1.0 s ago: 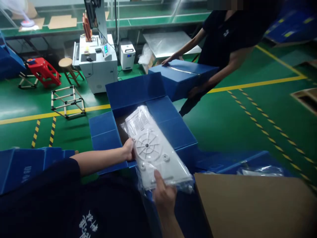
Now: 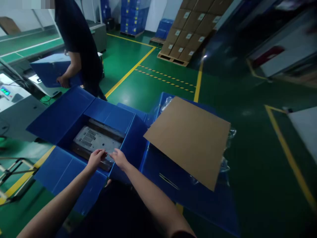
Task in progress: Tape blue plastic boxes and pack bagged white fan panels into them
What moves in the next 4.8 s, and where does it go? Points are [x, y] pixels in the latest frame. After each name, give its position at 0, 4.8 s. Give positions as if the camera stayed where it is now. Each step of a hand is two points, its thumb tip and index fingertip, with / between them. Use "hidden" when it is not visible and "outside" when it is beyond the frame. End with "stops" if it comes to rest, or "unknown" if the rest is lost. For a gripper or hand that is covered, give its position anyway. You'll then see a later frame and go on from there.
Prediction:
left hand: [106, 150]/[105, 152] [112, 160]/[112, 159]

